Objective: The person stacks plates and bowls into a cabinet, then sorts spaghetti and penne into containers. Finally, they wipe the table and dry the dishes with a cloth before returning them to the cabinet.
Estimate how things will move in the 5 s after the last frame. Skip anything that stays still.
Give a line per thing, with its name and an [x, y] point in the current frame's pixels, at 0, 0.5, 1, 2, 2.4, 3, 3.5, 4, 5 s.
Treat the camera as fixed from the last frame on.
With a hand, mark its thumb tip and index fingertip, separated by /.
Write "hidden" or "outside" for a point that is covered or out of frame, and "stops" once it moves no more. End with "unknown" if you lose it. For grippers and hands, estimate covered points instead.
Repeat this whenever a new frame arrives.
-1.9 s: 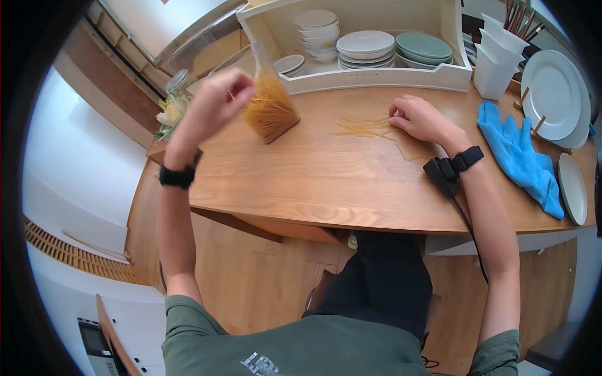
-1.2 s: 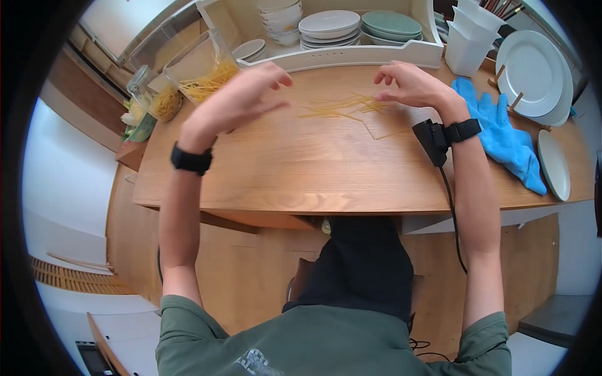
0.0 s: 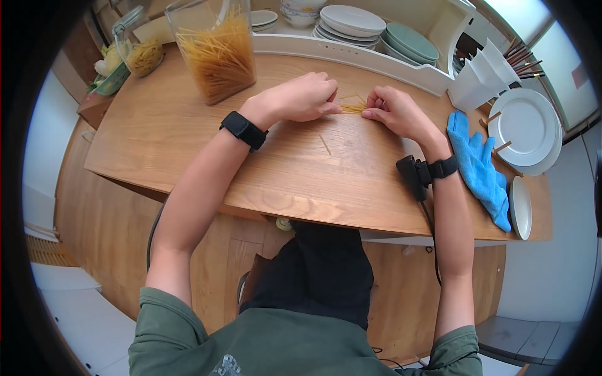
small bunch of spaghetti: [351, 109] [348, 108] [348, 107] [360, 90] [363, 91] [372, 87] outside hidden hidden
small bunch of spaghetti: hidden hidden hidden [361, 108] [361, 108] [361, 108] [361, 108] [361, 108] [343, 108]
left hand: [335, 111]/[325, 100] [335, 109]/[329, 100] [336, 103]/[331, 97] [329, 93]/[338, 87] [334, 93]/[341, 92] [340, 89]/[346, 88] outside [228, 12]/outside [329, 109]/[325, 96]
right hand: [365, 113]/[373, 109] [360, 109]/[368, 106] [357, 107]/[363, 105] [357, 97]/[359, 94] [356, 95]/[359, 93] [361, 89]/[360, 91] [372, 82]/[372, 73] [368, 98]/[372, 83] [348, 113]/[355, 108]

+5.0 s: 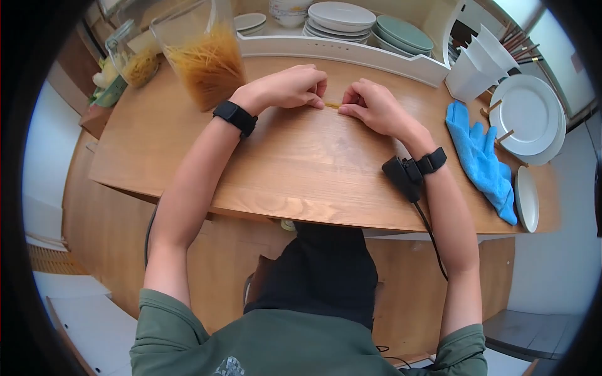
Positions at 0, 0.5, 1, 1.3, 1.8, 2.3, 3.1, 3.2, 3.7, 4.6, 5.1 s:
small bunch of spaghetti: [332, 105] [325, 101] [331, 84] [331, 86] [331, 86] [339, 84] [314, 7] outside [190, 5] hidden hidden
left hand: [321, 107]/[316, 94] [318, 99]/[313, 94] [327, 85]/[328, 74] [332, 91]/[332, 84] [326, 88]/[324, 86] [338, 88]/[325, 88] [275, 25]/[280, 20] outside [175, 9]/[172, 10] [306, 108]/[303, 85] [314, 100]/[312, 95]
right hand: [340, 110]/[347, 105] [337, 101]/[345, 100] [346, 87]/[352, 85] [342, 88]/[346, 84] [341, 86]/[343, 83] [345, 82]/[348, 81] [356, 91]/[360, 88] [356, 95]/[360, 91] [358, 95]/[362, 94] [414, 138]/[409, 123] [414, 147]/[415, 131]

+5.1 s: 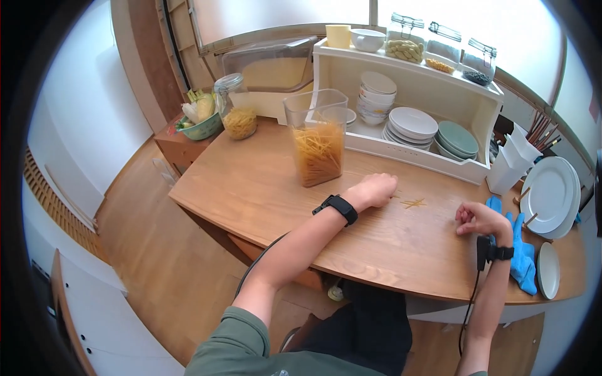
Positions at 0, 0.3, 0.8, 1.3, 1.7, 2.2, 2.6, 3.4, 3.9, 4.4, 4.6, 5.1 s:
few short spaghetti pieces: [413, 203] [413, 203] [413, 203] [407, 204] [405, 203] [405, 200] [408, 197] [417, 188] [419, 190] [400, 140] [337, 90] hidden
left hand: [389, 194]/[387, 190] [389, 190]/[390, 185] [388, 189]/[387, 186] [392, 188]/[390, 182] [397, 196]/[399, 191] [396, 195]/[392, 192] [387, 197]/[390, 192] [413, 185]/[414, 183] [415, 183]/[413, 190] [388, 136]/[393, 135] [327, 87]/[328, 85] [382, 159]/[376, 150]
right hand: [456, 236]/[458, 223] [445, 233]/[454, 218] [466, 239]/[470, 231] [418, 208]/[422, 204] [410, 204]/[415, 201] [413, 203]/[417, 201] [416, 200]/[421, 198] [416, 193]/[423, 192] [420, 189]/[426, 189] [425, 182]/[432, 180] [425, 190]/[427, 187] [412, 201]/[416, 200]

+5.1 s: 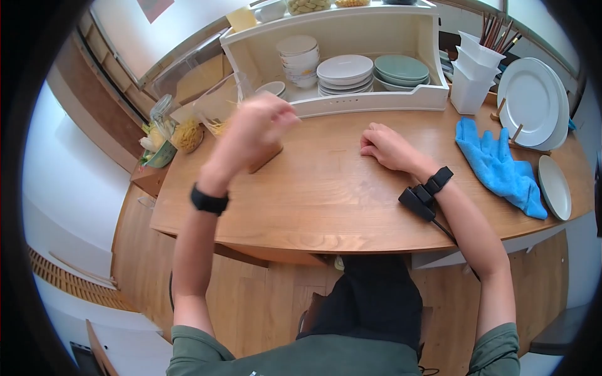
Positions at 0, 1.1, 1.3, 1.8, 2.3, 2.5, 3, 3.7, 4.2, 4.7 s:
clear plastic spaghetti container: [229, 118] [229, 118] [229, 118] [229, 118] [229, 118] [229, 118] [229, 118] [229, 134] [233, 133] [205, 159]
left hand: [293, 121]/[288, 114] [319, 152]/[315, 152] [323, 160]/[316, 160] [331, 159]/[321, 158] [308, 130]/[299, 130] [233, 85]/[225, 89] [215, 97]/[199, 83] [216, 119]/[191, 95] [231, 138]/[206, 120] [201, 161]/[182, 149]
right hand: [363, 151]/[368, 148] [373, 148]/[377, 146] [373, 148]/[379, 146] [379, 143]/[380, 140] [376, 126]/[382, 128] [353, 108]/[359, 112] [218, 82]/[220, 80] [321, 172]/[321, 167] [212, 80]/[219, 76] [435, 135]/[427, 106]

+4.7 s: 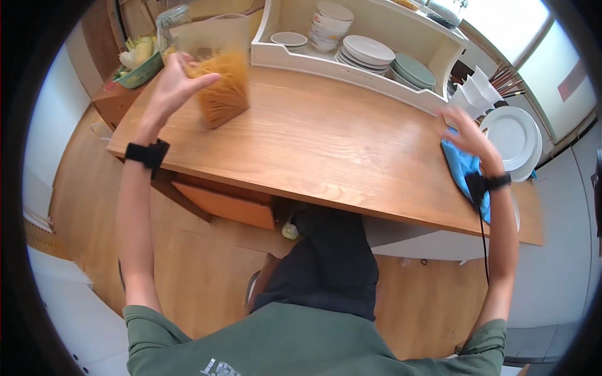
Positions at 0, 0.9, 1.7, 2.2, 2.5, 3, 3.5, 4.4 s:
clear plastic spaghetti container: [216, 75] [65, 85] [146, 52] [161, 38] [179, 37] [207, 44] [203, 47] [219, 38]
blue cloth: [464, 169] [211, 130] [460, 189] [323, 110] [283, 125] [456, 172] stops
right hand: [437, 132]/[436, 108] [159, 172]/[155, 168] [455, 182]/[460, 173] [241, 100]/[261, 83] [217, 171]/[216, 146] [435, 175]/[437, 159] [440, 173]/[443, 157] [439, 172]/[440, 154]

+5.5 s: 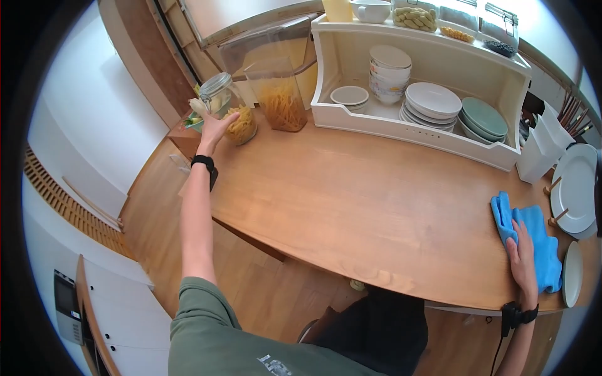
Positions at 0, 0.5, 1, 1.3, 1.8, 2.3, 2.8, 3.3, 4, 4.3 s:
blue cloth: [529, 240] [507, 227] [487, 168] [473, 191] [480, 201] [482, 200] [478, 197] [485, 185] [489, 207] [489, 206]
glass clip-top jar of penne: [229, 110] [255, 169] [461, 182] [451, 164] [456, 171] [457, 173] [463, 169] [462, 169] [457, 167] [453, 170]
left hand: [237, 114]/[211, 108] [262, 174]/[253, 124] [438, 183]/[428, 121] [426, 184]/[427, 128] [442, 208]/[430, 146] [427, 210]/[436, 145] [440, 213]/[428, 131] [433, 206]/[438, 137] [448, 190]/[435, 119] [433, 125]/[435, 104]
right hand: [509, 241]/[514, 223] [503, 207]/[492, 214] [503, 144]/[485, 134] [480, 146]/[464, 139] [508, 147]/[491, 139] [503, 150]/[489, 145] [481, 149]/[467, 151] [512, 149]/[493, 135] [489, 152]/[471, 147] [483, 151]/[466, 153]

